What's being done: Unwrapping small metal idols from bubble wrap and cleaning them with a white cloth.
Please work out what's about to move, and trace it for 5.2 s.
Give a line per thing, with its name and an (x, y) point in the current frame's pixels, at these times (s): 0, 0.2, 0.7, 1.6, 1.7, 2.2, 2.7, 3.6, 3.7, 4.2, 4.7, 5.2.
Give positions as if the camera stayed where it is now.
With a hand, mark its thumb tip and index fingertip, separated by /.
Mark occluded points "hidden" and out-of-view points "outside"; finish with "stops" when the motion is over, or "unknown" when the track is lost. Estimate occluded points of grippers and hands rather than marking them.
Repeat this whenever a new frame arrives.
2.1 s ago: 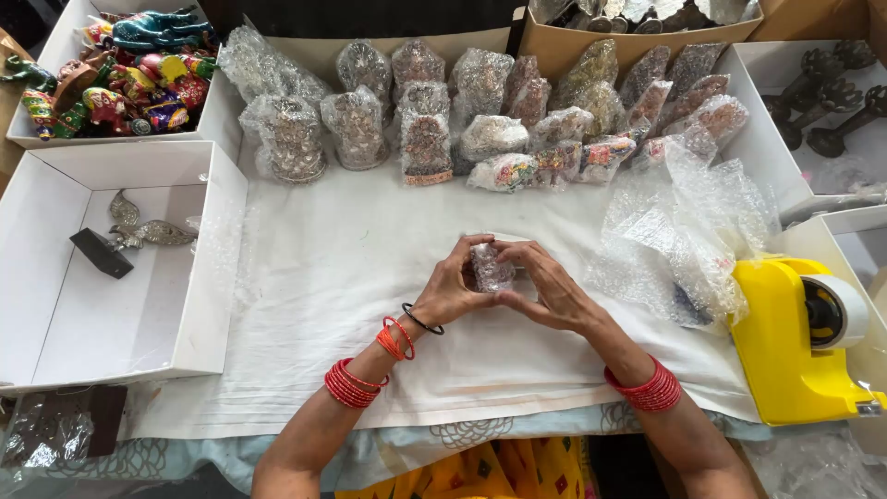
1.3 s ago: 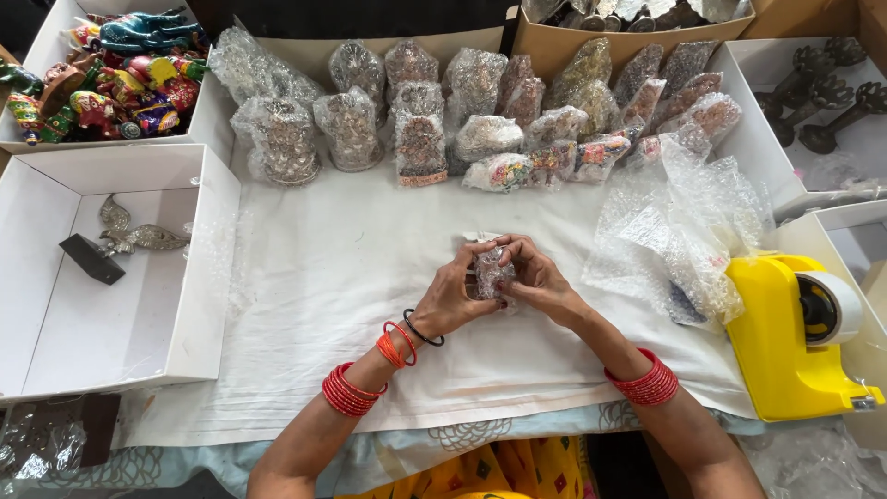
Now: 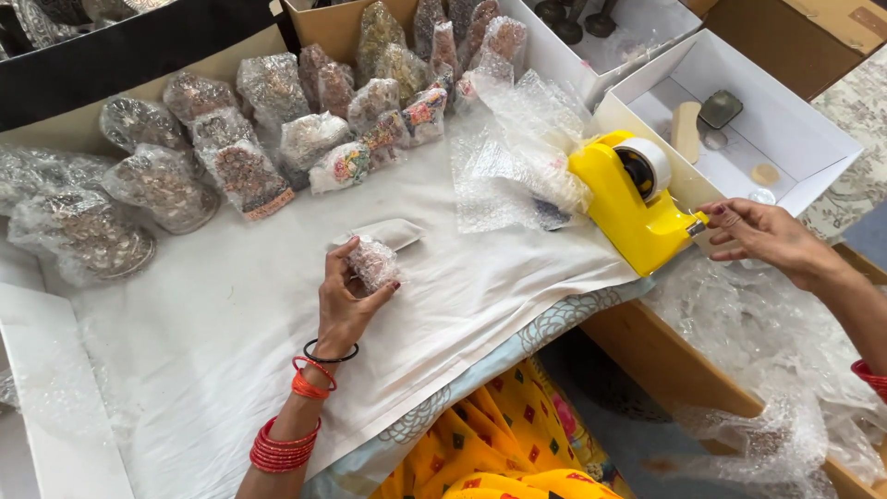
strip of clear tape: hidden hidden hidden (706, 214) (702, 221) (708, 234) (700, 239) (703, 281) (704, 286) (403, 242) (384, 250) hidden
right hand: (721, 207)/(706, 210) (701, 215)/(689, 212) (688, 218)/(689, 218) (728, 215)/(717, 219) (729, 224)/(718, 229) (723, 236)/(708, 243) (714, 241)/(697, 244) (719, 260)/(717, 262) (730, 272)/(726, 274) (424, 239)/(417, 235) (388, 249)/(384, 246) (390, 247)/(386, 243)

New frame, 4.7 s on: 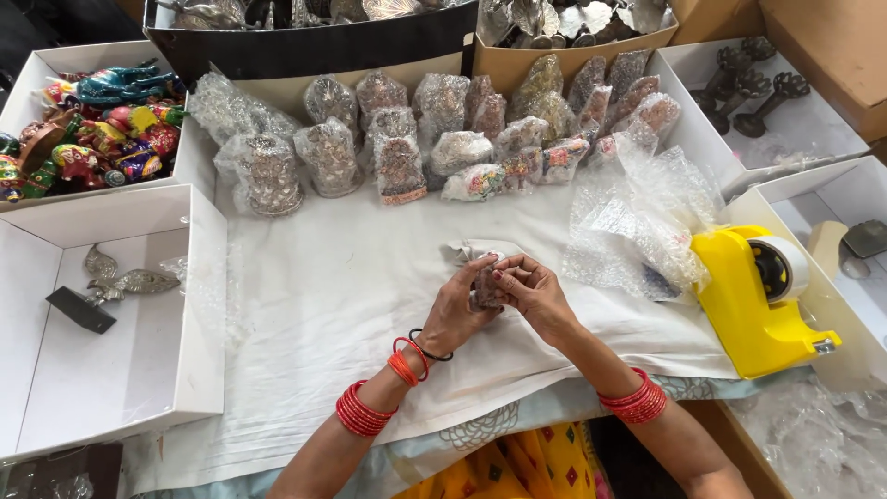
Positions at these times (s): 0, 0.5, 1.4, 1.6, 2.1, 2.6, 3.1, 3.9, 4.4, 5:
small bubble-wrapped idol: (486, 283) (488, 285) (492, 282) (491, 284) (494, 284) (502, 287) (501, 288) (472, 267) (478, 275) (482, 278)
left hand: (501, 310)/(494, 256) (501, 310)/(494, 256) (500, 310)/(494, 269) (501, 312)/(493, 265) (501, 314)/(495, 262) (498, 319)/(503, 274) (502, 315)/(498, 261) (480, 282)/(460, 249) (478, 284)/(472, 253) (465, 270)/(483, 276)
right hand: (501, 275)/(497, 270) (503, 274)/(500, 269) (493, 275)/(514, 254) (496, 274)/(514, 254) (512, 278)/(519, 256) (509, 279)/(520, 264) (501, 282)/(517, 270) (508, 314)/(507, 272) (503, 304)/(490, 295) (493, 305)/(495, 295)

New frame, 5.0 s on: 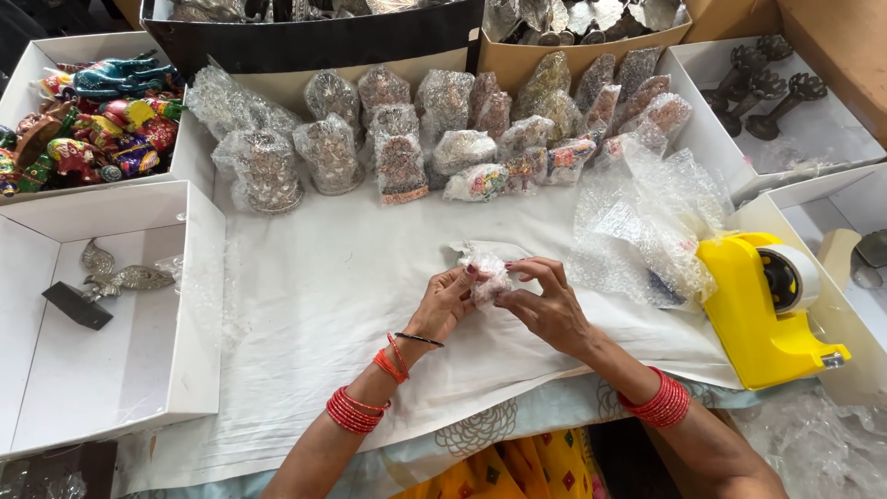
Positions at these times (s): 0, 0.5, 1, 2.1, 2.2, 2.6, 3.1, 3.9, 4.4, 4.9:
strip of clear tape: hidden hidden hidden hidden hidden hidden hidden (863, 375) (841, 380) hidden
left hand: (471, 270)/(488, 277) (493, 301)/(497, 283) (484, 286)/(488, 269) (505, 303)/(506, 286) (501, 300)/(500, 284) (502, 304)/(500, 285) (511, 306)/(509, 289) (509, 303)/(508, 286) (511, 308)/(510, 290) (510, 310)/(509, 292)
right hand: (499, 307)/(500, 297) (503, 305)/(505, 291) (506, 304)/(495, 290) (870, 358)/(858, 344) (858, 348)/(837, 341) (834, 338)/(826, 335) (841, 343)/(833, 345) outside/(866, 375) (857, 391)/(833, 377) (848, 384)/(839, 374)

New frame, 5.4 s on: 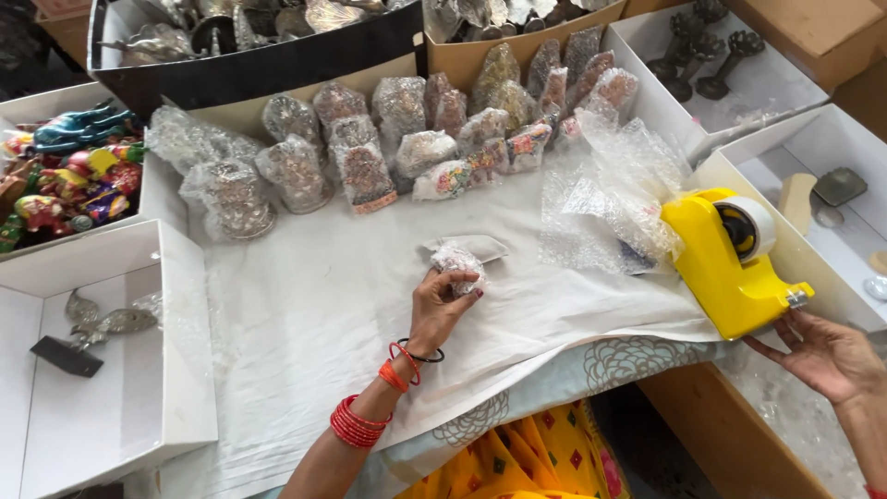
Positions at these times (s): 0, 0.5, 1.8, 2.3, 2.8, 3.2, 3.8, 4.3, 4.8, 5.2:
small bubble-wrapped idol: (459, 266) (459, 265) (410, 256) (418, 252) (417, 242) (413, 241) stops
strip of clear tape: hidden hidden (431, 273) (442, 262) (434, 257) (430, 256) hidden hidden hidden hidden
left hand: (479, 294)/(475, 277) (479, 295)/(474, 276) (432, 275)/(423, 263) (442, 271)/(433, 254) (432, 268)/(427, 248) (427, 265)/(426, 244) (419, 256)/(427, 244) (420, 248)/(422, 242) (419, 247)/(399, 217) (415, 248)/(377, 209)
right hand: (800, 313)/(789, 302) (789, 311)/(784, 306) (446, 272)/(439, 263) (460, 258)/(454, 259) (445, 255)/(440, 259) (442, 253)/(437, 256) (439, 254)/(436, 260) (433, 261)/(431, 259) (431, 263)/(449, 250) (425, 268)/(443, 260)

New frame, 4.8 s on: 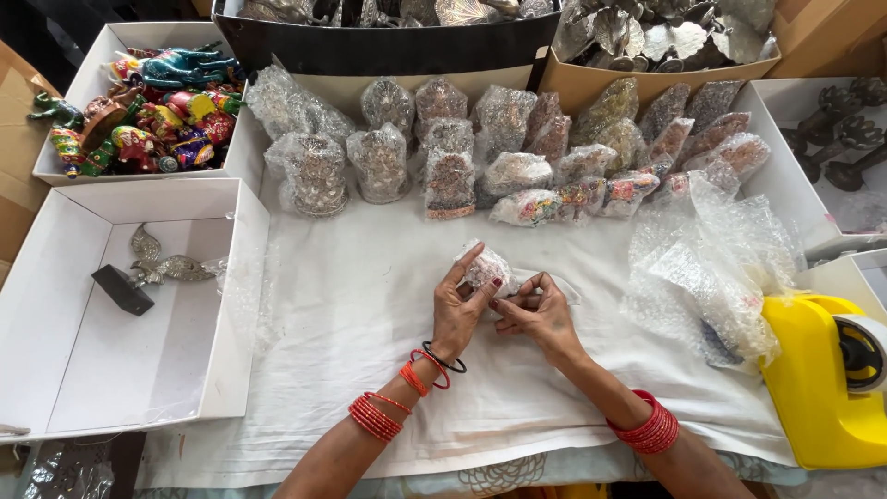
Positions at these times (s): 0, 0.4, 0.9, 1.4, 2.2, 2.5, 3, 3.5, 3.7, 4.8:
small bubble-wrapped idol: (484, 270) (486, 270) (485, 276) (471, 268) (464, 284) (464, 284) (453, 268) (383, 230) (355, 223) (350, 209)
small white cleaning cloth: (542, 281) (542, 281) (542, 281) (520, 285) (516, 288) (517, 293) (519, 300) (522, 302) (523, 303) (512, 303)
left hand: (496, 283)/(482, 244) (493, 284)/(463, 232) (484, 282)/(454, 239) (472, 276)/(441, 236) (472, 331)/(467, 246) (444, 287)/(477, 245) (462, 292)/(456, 258) (405, 251)/(378, 228) (375, 240)/(349, 218) (364, 223)/(331, 201)
right hand: (502, 301)/(523, 291) (494, 305)/(515, 300) (496, 313)/(514, 284) (511, 302)/(520, 278) (520, 293)/(521, 281) (524, 294)/(522, 288) (506, 315)/(513, 285) (509, 318)/(510, 295) (508, 318)/(506, 299) (501, 314)/(499, 299)

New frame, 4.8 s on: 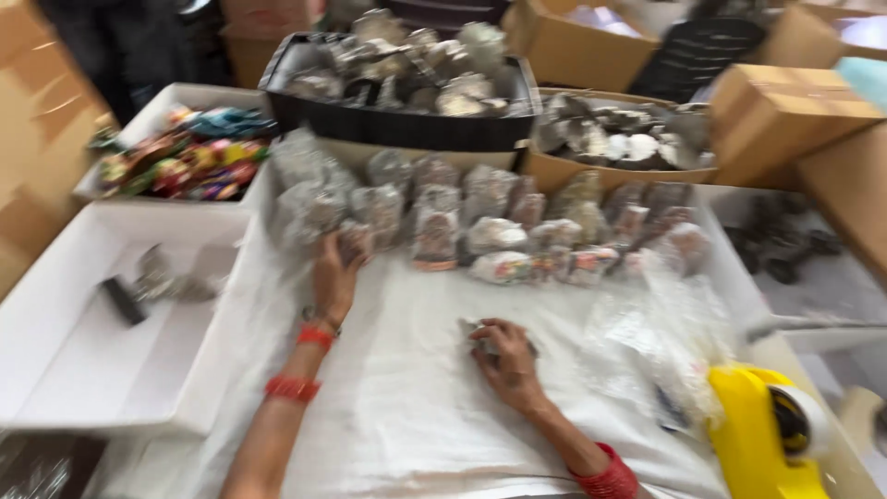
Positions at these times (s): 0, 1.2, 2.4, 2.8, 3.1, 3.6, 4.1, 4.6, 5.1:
small white cleaning cloth: (489, 342) (498, 313) (496, 319) (499, 323) (499, 323) (499, 324) (521, 311) (512, 319) (507, 328)
left hand: (366, 257)/(341, 234) (495, 321)/(490, 306) (496, 321)/(487, 304) (495, 327)/(483, 305) (497, 327)/(483, 307) (494, 325)/(482, 304) (483, 315)/(475, 293) (427, 251)/(424, 236) (166, 175)/(153, 157)
right hand: (478, 350)/(478, 335) (509, 316)/(511, 298) (511, 313)/(505, 309) (517, 317)/(508, 316) (519, 316)/(509, 316) (517, 316)/(506, 316) (549, 308)/(545, 312) (524, 318)/(533, 311) (516, 322)/(523, 313)

